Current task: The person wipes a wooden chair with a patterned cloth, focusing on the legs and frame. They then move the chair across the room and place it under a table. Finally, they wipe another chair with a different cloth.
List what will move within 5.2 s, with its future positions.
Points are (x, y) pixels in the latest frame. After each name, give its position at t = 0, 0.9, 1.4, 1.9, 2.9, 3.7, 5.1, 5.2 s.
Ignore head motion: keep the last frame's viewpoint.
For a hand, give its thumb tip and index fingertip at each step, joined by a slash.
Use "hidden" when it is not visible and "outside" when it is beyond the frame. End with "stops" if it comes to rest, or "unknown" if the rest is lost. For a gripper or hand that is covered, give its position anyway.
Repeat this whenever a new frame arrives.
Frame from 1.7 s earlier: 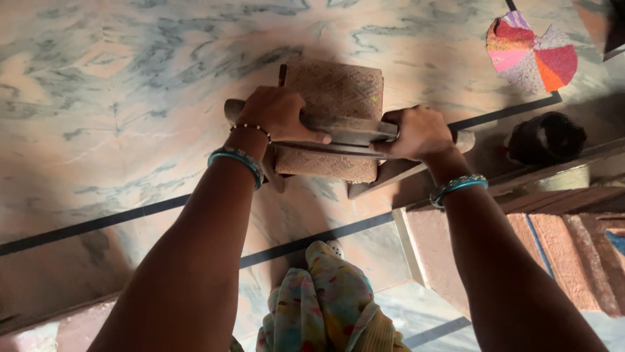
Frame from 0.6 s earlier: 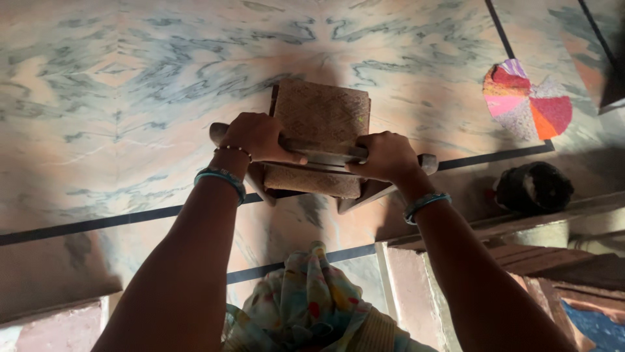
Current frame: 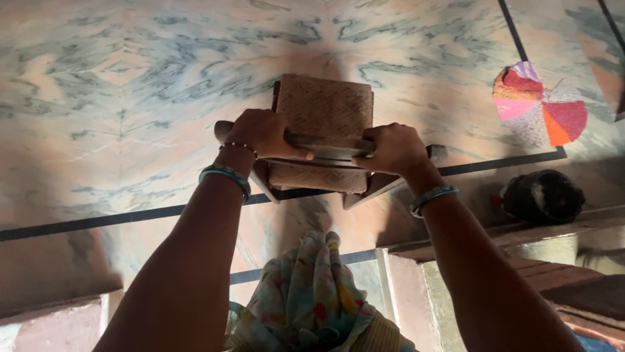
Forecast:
wooden chair with brown padded seat: (323, 137) (322, 125) (320, 121) (321, 119) (322, 93) (319, 58) (330, 10) (332, 8)
left hand: (306, 165)/(274, 144) (312, 149)/(274, 132) (326, 149)/(289, 134) (324, 145)/(291, 129) (322, 119)/(291, 101) (321, 79)/(294, 61) (324, 34)/(292, 22) (325, 33)/(291, 21)
right hand: (355, 161)/(368, 145) (361, 145)/(369, 127) (373, 143)/(384, 127) (370, 143)/(383, 126) (366, 119)/(381, 105) (364, 84)/(380, 76) (367, 34)/(378, 21) (367, 33)/(379, 19)

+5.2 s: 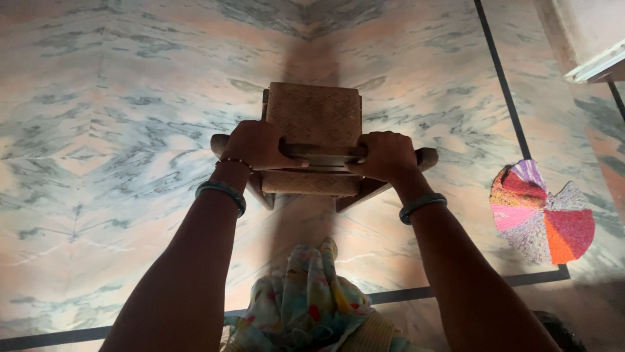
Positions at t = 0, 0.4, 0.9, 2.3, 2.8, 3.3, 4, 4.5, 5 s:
wooden chair with brown padded seat: (312, 143) (310, 139) (309, 132) (304, 110) (306, 99) (301, 93) (299, 85) (298, 77) (300, 52)
left hand: (303, 171)/(269, 151) (304, 167)/(270, 150) (308, 160)/(277, 143) (302, 133)/(266, 121) (300, 126)/(269, 110) (303, 119)/(275, 104) (304, 108)/(275, 96) (304, 100)/(274, 87) (306, 72)/(280, 56)
right hand: (349, 170)/(362, 152) (350, 165)/(363, 149) (351, 157)/(363, 142) (345, 131)/(356, 115) (343, 125)/(351, 108) (343, 119)/(357, 106) (345, 109)/(356, 96) (344, 99)/(355, 87) (345, 76)/(358, 62)

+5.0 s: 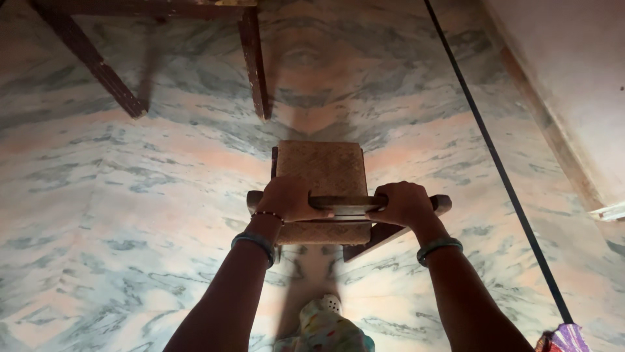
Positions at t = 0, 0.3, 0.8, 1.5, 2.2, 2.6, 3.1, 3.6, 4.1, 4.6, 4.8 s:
wooden chair with brown padded seat: (324, 196) (328, 174) (336, 146) (341, 107) (344, 70) (348, 58) (348, 49) (342, 34) (341, 17) (340, 5) outside
left hand: (330, 219)/(304, 200) (333, 195)/(309, 181) (340, 165)/(314, 157) (339, 121)/(312, 115) (346, 82)/(322, 79) (348, 67)/(326, 64) (349, 57)/(328, 53) (343, 40)/(326, 37) (341, 26)/(323, 23) (338, 13)/(318, 14) (338, 7)/(317, 9)
right hand: (369, 218)/(381, 204) (370, 196)/(381, 184) (374, 164)/(382, 154) (372, 123)/(376, 112) (374, 87)/(380, 81) (376, 72)/(380, 65) (376, 64)/(381, 59) (370, 49)/(374, 45) (365, 29)/(369, 25) (360, 18)/(366, 13) (360, 12)/(364, 7)

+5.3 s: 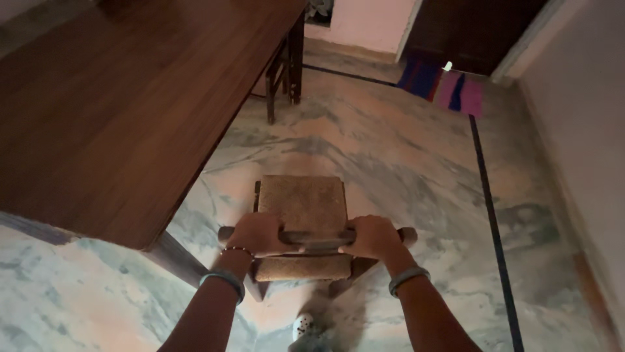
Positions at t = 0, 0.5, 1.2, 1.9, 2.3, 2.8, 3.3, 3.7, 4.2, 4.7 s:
wooden chair with brown padded seat: (304, 231) (305, 202) (315, 136) (310, 95) (300, 82) (284, 73) (271, 69) (267, 67) (258, 57) (250, 54)
left hand: (301, 255)/(273, 238) (307, 232)/(278, 219) (321, 161)/(296, 157) (302, 128)/(280, 127) (289, 116)/(265, 117) (286, 100)/(260, 109) (285, 91)/(264, 102) (282, 87)/(260, 101) (269, 76)/(250, 89) (254, 77)/(237, 88)
right hand: (343, 252)/(349, 232) (346, 228)/(349, 208) (351, 161)/(356, 148) (329, 126)/(329, 116) (314, 113)/(317, 102) (307, 98)/(303, 89) (302, 90)/(299, 82) (297, 85)/(291, 76) (283, 76)/(277, 68) (267, 77)/(258, 68)

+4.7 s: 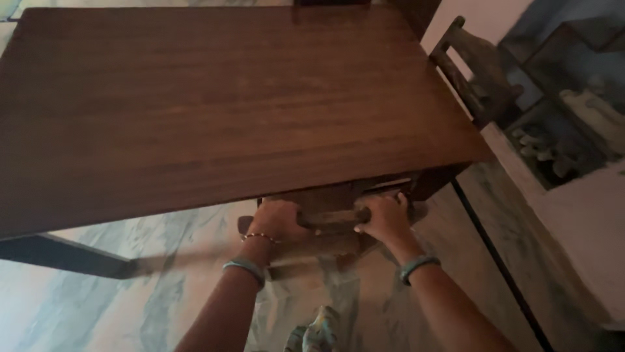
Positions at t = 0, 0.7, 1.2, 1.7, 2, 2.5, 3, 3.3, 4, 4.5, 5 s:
wooden chair with brown padded seat: (314, 222) (292, 204) (290, 202) (286, 202) (284, 200) (288, 199) (283, 222) (283, 222) (283, 222) hidden hidden
left hand: (315, 234)/(292, 222) (291, 218)/(269, 209) (285, 210)/(266, 196) (285, 207)/(262, 197) (283, 205)/(257, 198) (281, 201)/(255, 178) (195, 247)/(183, 223) outside outside unknown
right hand: (355, 229)/(360, 208) (324, 209)/(337, 193) (323, 203)/(335, 186) (322, 200)/(334, 182) (317, 199)/(329, 182) (320, 192)/(335, 169) (263, 204)/(309, 166) (59, 236)/(61, 172) outside unknown

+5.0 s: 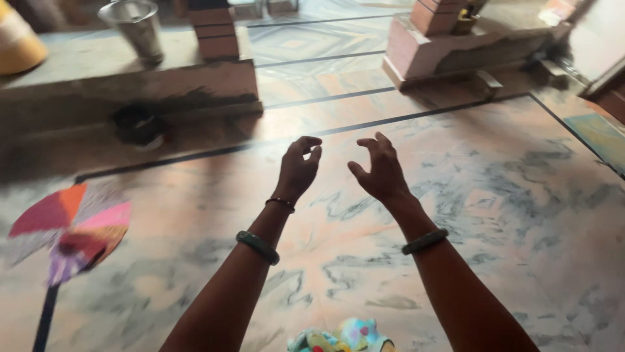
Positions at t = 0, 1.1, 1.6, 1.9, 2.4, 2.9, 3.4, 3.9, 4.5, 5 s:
wooden chair with brown padded seat: (282, 6) (282, 6) (282, 6) (282, 6) (282, 6) (282, 6) (282, 6) (282, 6) outside outside
left hand: (318, 149)/(317, 143) (281, 71)/(282, 72) (283, 25)/(283, 25) outside outside outside outside outside outside/(223, 1) outside
right hand: (350, 166)/(361, 142) (299, 67)/(301, 55) (297, 29)/(299, 19) outside outside outside outside outside outside outside

